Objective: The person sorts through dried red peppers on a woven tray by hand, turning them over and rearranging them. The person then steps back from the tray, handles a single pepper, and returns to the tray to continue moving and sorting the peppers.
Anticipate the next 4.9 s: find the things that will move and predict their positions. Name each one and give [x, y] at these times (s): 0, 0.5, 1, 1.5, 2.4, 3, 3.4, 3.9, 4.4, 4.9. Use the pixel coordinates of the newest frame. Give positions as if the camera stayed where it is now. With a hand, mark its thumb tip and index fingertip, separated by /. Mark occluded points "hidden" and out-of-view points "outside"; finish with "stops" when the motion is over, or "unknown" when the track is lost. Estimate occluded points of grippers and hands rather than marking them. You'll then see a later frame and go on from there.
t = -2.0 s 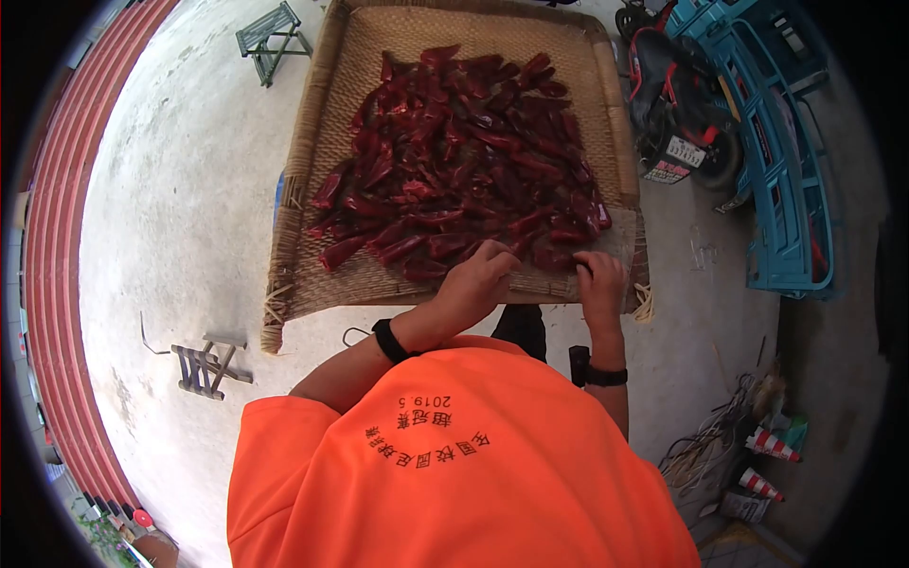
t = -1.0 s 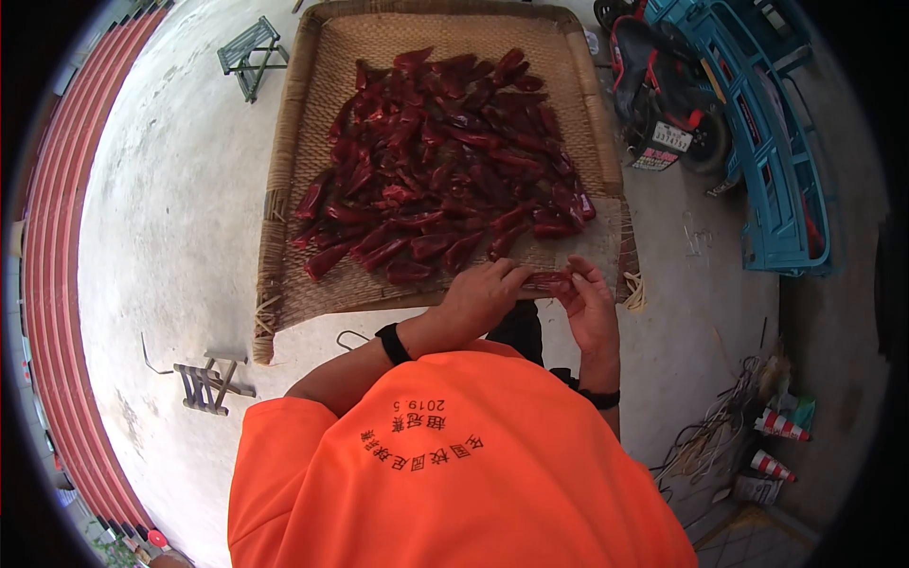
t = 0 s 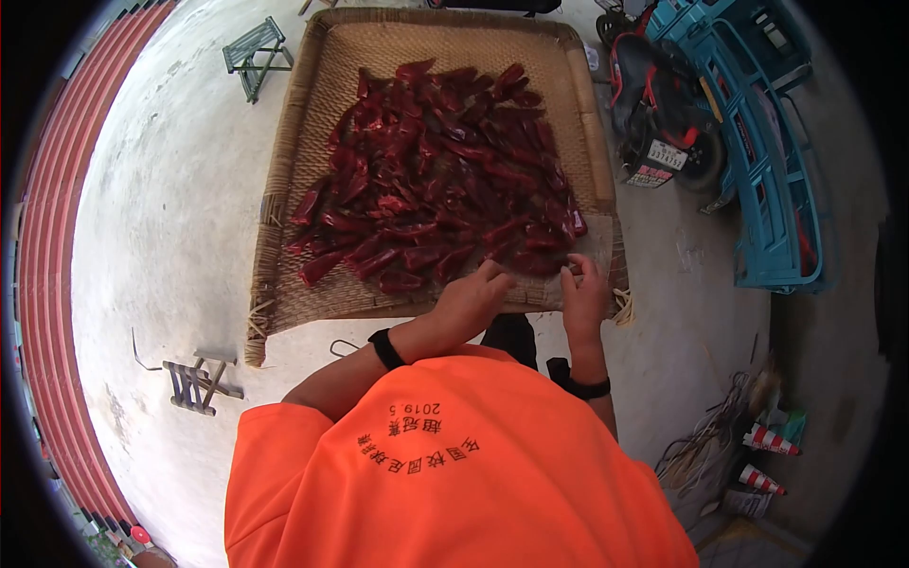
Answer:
dark dried red pepper: [544, 241] [539, 244] [497, 285] [498, 295] [542, 241] stops
slender dried red pepper: hidden hidden hidden hidden [557, 220] [558, 222] [547, 263] [495, 294] [518, 282] [554, 217]
left hand: [499, 300]/[509, 285] [484, 312]/[496, 296] [493, 294]/[492, 266] [487, 301]/[500, 285] [483, 308]/[493, 293] [483, 309]/[494, 294] [483, 287]/[480, 237] [476, 295]/[482, 283] [482, 295]/[492, 276] [492, 298]/[506, 285]
right hand: [565, 272]/[574, 255] [551, 250]/[550, 238] [490, 297]/[501, 275] [514, 300]/[515, 283] [559, 260]/[564, 246] [562, 239]/[577, 232] [537, 267]/[542, 256] [520, 312]/[525, 299] [538, 300]/[543, 293] [564, 229]/[573, 228]

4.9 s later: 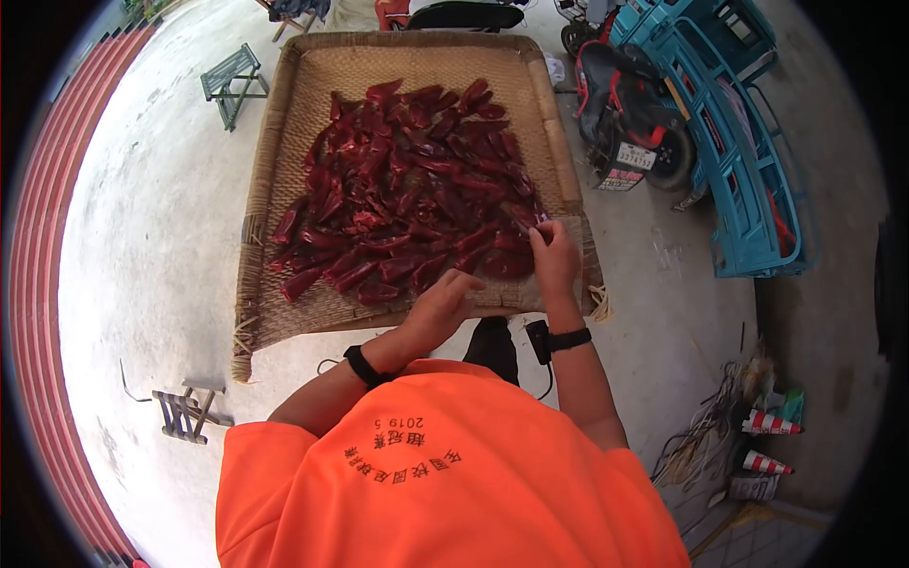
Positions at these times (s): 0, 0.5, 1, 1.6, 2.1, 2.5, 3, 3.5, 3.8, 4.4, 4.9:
glossy dried red pepper: [543, 219] [541, 223] [537, 241] [474, 303] [519, 285] [548, 219] [529, 213] hidden hidden hidden hidden
dried red pepper: hidden hidden hidden hidden hidden hidden hidden hidden hidden [430, 179] [416, 265]
left hand: [467, 301]/[479, 287] [450, 294]/[462, 276] [464, 293]/[468, 272] [465, 299]/[472, 291] [451, 272]/[450, 275] [465, 287]/[461, 286] [453, 278]/[450, 277] [448, 273]/[444, 270] [439, 274]/[439, 267] [420, 265]/[417, 250] [418, 259]/[421, 258]
right hand: [533, 231]/[541, 229] [537, 229]/[548, 218] [525, 248]/[538, 231] [487, 305]/[487, 293] [529, 289]/[534, 280] [559, 230]/[567, 222] [535, 228]/[541, 220] [490, 206]/[492, 193] [455, 196]/[452, 175] [446, 205]/[443, 200] [440, 268]/[435, 261]

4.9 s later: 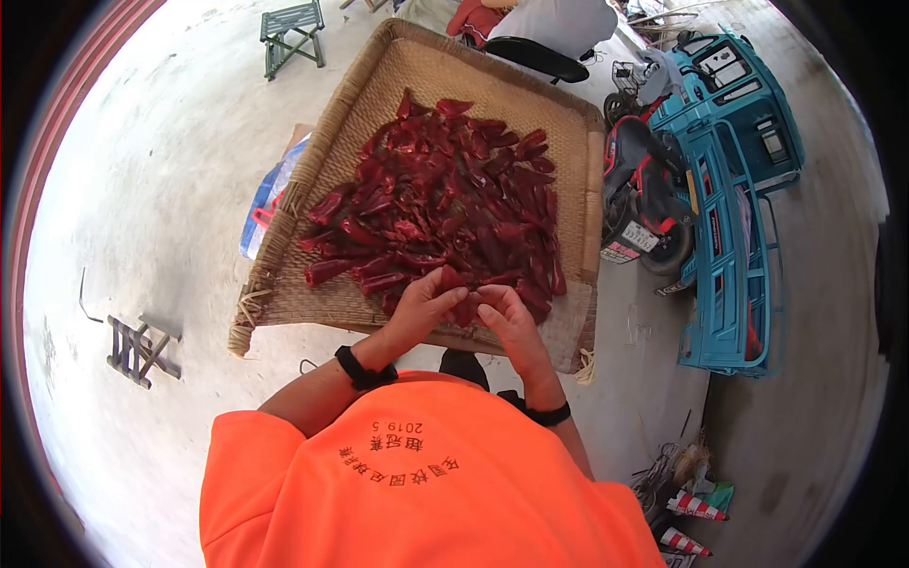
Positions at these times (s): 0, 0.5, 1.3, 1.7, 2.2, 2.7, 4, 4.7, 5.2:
dried red pepper: [459, 294] [461, 302] [547, 193] hidden hidden hidden hidden hidden hidden
dried red pepper: hidden hidden hidden hidden [532, 192] [511, 256] [551, 199] hidden hidden
dried red pepper: hidden hidden hidden hidden hidden hidden hidden [507, 157] [543, 151]
left hand: [463, 289]/[464, 289] [450, 285]/[451, 286] [442, 328]/[440, 322] [460, 335]/[459, 328] [478, 343]/[475, 334] [488, 308]/[475, 286] [463, 318]/[460, 306] [457, 347]/[451, 322] [453, 344]/[447, 313]
right hand: [482, 304]/[476, 295] [470, 314]/[469, 305] [544, 206]/[549, 198] [537, 210]/[545, 207] [528, 207]/[537, 199] [528, 257]/[518, 252] [552, 202]/[551, 198] [520, 165]/[515, 147] [536, 153]/[546, 141]

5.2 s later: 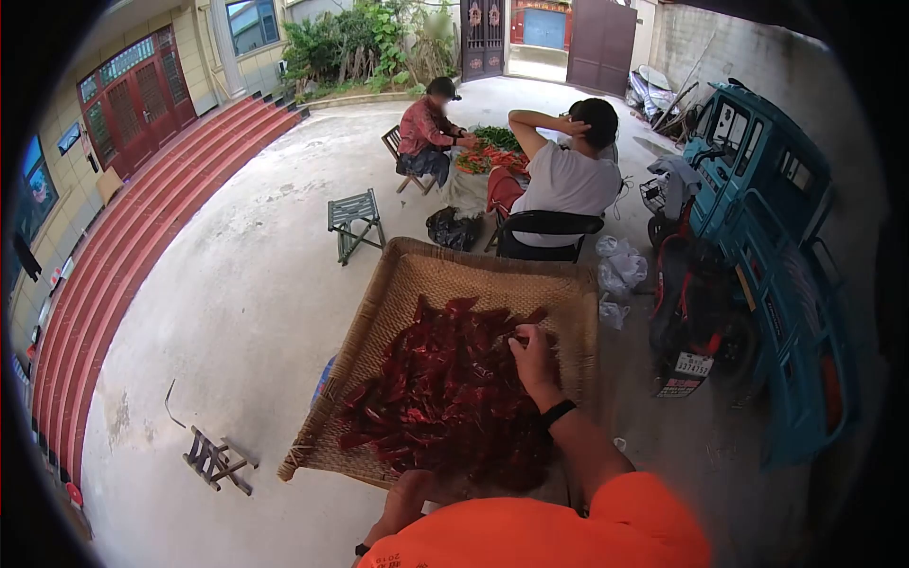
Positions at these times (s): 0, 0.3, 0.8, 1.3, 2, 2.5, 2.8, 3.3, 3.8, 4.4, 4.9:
dried red pepper: [517, 338] [439, 451] [449, 471] [546, 346] hidden hidden hidden hidden hidden hidden hidden
narrow dried red pepper: hidden hidden hidden hidden hidden [391, 450] [391, 450] [387, 445] [393, 478] [388, 452] [384, 456]
left hand: [435, 499]/[431, 477] [439, 467]/[426, 443] [444, 479]/[443, 469] [432, 483]/[432, 472] [422, 490]/[424, 479] [399, 469]/[397, 462] [379, 458]/[374, 446] [374, 452]/[371, 440] [386, 485]/[387, 468] [375, 460]/[372, 448] [342, 447]/[340, 430]
right hand: [510, 342]/[519, 328] [456, 450]/[444, 436] [459, 462]/[454, 458] [542, 345]/[543, 333] [545, 326]/[548, 321] [476, 466]/[471, 462] [466, 482]/[464, 475] [449, 489]/[450, 474] [403, 480]/[402, 475] [443, 484]/[439, 480] [433, 488]/[429, 485]

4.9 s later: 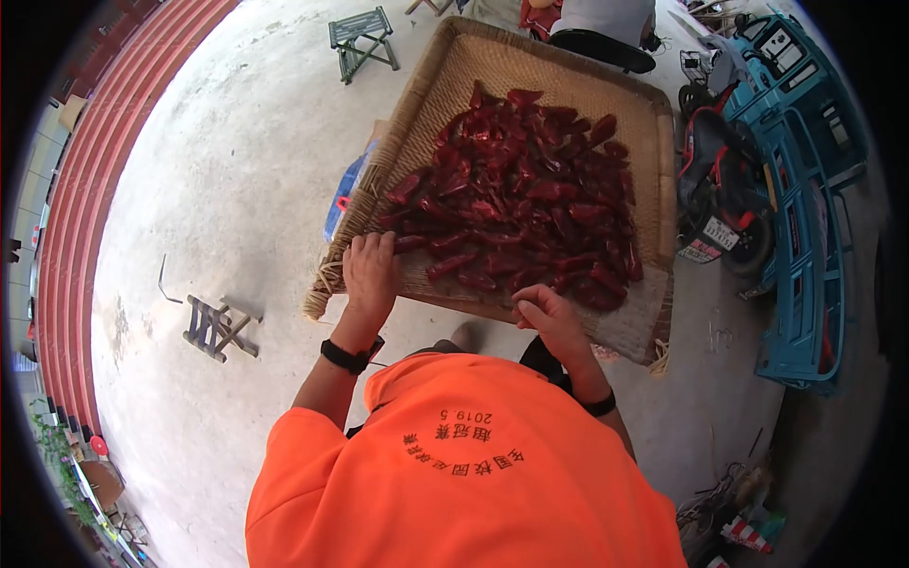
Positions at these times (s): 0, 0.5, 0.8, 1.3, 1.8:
long dried red pepper: [402, 244] [471, 301] [476, 300] [421, 242] hidden
left hand: [392, 258]/[390, 233] [452, 313]/[454, 290] [463, 312]/[468, 289] [411, 257]/[405, 238] [442, 250]/[438, 244]
right hand: [522, 303]/[515, 299] [495, 302]/[492, 290] [500, 298]/[498, 291] [525, 291]/[520, 283] [523, 292]/[518, 286]

